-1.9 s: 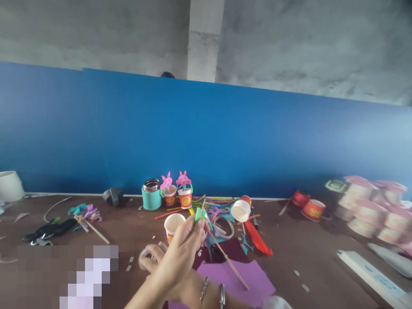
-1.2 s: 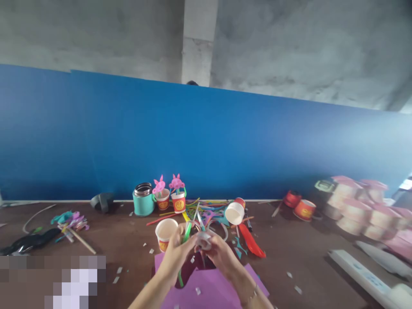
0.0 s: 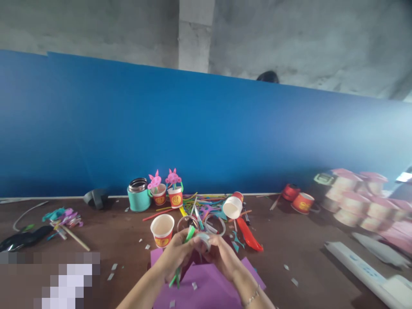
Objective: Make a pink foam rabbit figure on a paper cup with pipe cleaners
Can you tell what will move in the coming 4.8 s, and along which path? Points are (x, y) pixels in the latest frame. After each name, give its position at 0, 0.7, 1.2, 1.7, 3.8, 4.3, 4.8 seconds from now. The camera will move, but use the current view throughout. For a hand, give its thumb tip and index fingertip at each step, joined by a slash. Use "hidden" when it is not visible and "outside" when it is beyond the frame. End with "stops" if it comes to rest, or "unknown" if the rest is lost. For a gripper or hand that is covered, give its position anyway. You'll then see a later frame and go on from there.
left hand: (201, 236)/(203, 239) (207, 245)/(209, 239) (201, 239)/(203, 237) (200, 238)/(203, 235) (209, 248)/(208, 244) (207, 245)/(207, 235) (201, 239)/(202, 233)

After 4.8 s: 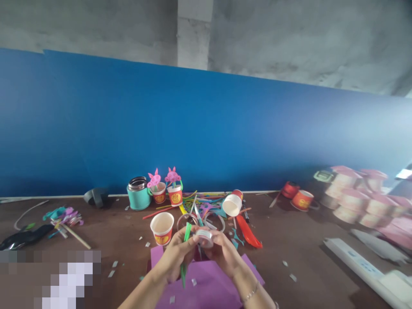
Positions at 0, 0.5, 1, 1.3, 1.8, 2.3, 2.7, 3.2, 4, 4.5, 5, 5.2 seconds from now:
roll of clear tape: (205, 238) (205, 239) (206, 239) (205, 238) (205, 238) (205, 238) (205, 237) (205, 238) (207, 239) (194, 225) (193, 219) (195, 222)
green pipe cleaners: (185, 242) (188, 239) (189, 239) (186, 241) (185, 240) (186, 240) (185, 240) (187, 239) (192, 241) (182, 243) (179, 218) (181, 221)
left hand: (200, 236)/(201, 231) (203, 236)/(206, 232) (205, 239)/(206, 232) (201, 236)/(206, 230) (201, 236)/(204, 230) (201, 235)/(204, 230) (200, 234)/(203, 230) (201, 234)/(203, 231) (209, 240)/(204, 241) (192, 225)/(190, 227) (184, 215)/(186, 222) (180, 222)/(185, 222)
right hand: (208, 240)/(204, 237) (207, 238)/(203, 233) (207, 238)/(204, 235) (207, 241)/(204, 240) (209, 241)/(207, 241) (207, 238)/(206, 242) (209, 242)/(208, 241) (208, 235)/(205, 235) (209, 234)/(206, 236) (193, 234)/(192, 228) (197, 226)/(191, 211) (200, 231)/(188, 212)

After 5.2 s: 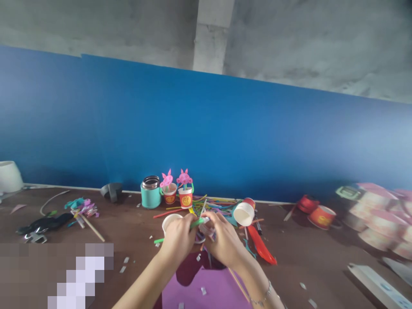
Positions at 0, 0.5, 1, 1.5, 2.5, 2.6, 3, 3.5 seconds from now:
roll of clear tape: (207, 227) (207, 229) (209, 224) (211, 218) (217, 214) (216, 213) (215, 213) (212, 220)
green pipe cleaners: (192, 225) (194, 227) (192, 225) (195, 248) (199, 249) (200, 250) (199, 251) (192, 246)
left hand: (192, 226)/(197, 226) (194, 228)/(198, 229) (207, 224)/(200, 233) (207, 225)/(209, 229) (216, 227)/(213, 234) (215, 228)/(213, 237) (214, 228)/(213, 237) (209, 222)/(208, 233)

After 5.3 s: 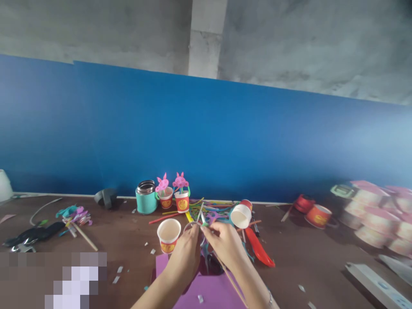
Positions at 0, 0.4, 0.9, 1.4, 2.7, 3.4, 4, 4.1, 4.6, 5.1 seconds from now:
roll of clear tape: hidden (211, 228) (210, 229) (210, 230) (207, 232) (206, 230) (206, 230) (205, 231) (206, 238) (204, 228)
right hand: (202, 225)/(204, 238) (203, 225)/(207, 230) (207, 228)/(205, 230) (207, 225)/(205, 224) (208, 226)/(200, 215) (206, 234)/(202, 217) (204, 235)/(201, 217) (204, 237)/(200, 217) (211, 239)/(199, 222) (209, 222)/(201, 214)

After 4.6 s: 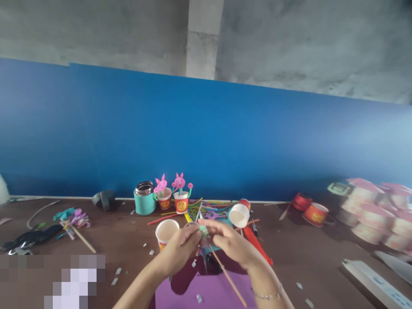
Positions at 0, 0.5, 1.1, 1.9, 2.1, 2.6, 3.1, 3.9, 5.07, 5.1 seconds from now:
roll of clear tape: (204, 238) (202, 228) (198, 231) (203, 232) (202, 232) (203, 233) (204, 242) (200, 232) stops
green pipe cleaners: (201, 230) (195, 229) (190, 228) (192, 227) (192, 226) (192, 228) (173, 269) (171, 277) (172, 265) (172, 265)
left hand: (204, 231)/(203, 246) (204, 244)/(202, 263) (197, 234)/(195, 246) (197, 222)/(194, 237) (194, 220)/(190, 236) (198, 219)/(193, 238) (206, 228)/(201, 251) (207, 240)/(204, 248) (196, 219)/(191, 232) (196, 219)/(191, 233)
right hand: (209, 239)/(197, 222) (207, 222)/(199, 214) (196, 234)/(196, 213) (202, 233)/(200, 228) (202, 233)/(200, 227) (205, 236)/(201, 221) (209, 238)/(195, 225) (201, 236)/(197, 215) (201, 239)/(198, 224) (201, 240)/(198, 223)

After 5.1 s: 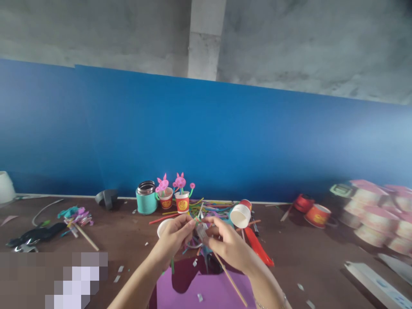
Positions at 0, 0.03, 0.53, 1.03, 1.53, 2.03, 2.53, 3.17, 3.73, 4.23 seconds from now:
roll of clear tape: (202, 233) (202, 233) (203, 230) (201, 229) (204, 227) (201, 228) (205, 232) (198, 238) (196, 235) (195, 236)
green pipe cleaners: (174, 263) (174, 263) (170, 275) (169, 274) (170, 277) (174, 265) (180, 247) (180, 249) (165, 266) (168, 259)
black-handled scissors: (211, 258) (211, 258) (211, 258) (211, 258) (211, 258) (211, 258) (211, 258) (211, 258) (209, 239) (217, 226)
left hand: (197, 218)/(192, 231) (197, 218)/(192, 232) (207, 241)/(199, 241) (208, 242)/(199, 254) (209, 249)/(201, 259) (204, 230)/(198, 239) (196, 221)/(196, 231) (193, 223)/(192, 233) (192, 221)/(191, 228) (192, 216)/(189, 223)
right hand: (202, 238)/(199, 223) (202, 239)/(199, 223) (211, 227)/(201, 213) (201, 234)/(198, 217) (205, 222)/(202, 213) (201, 232)/(199, 217) (207, 241)/(200, 225) (215, 248)/(207, 246) (212, 252)/(210, 255) (224, 227)/(222, 239)

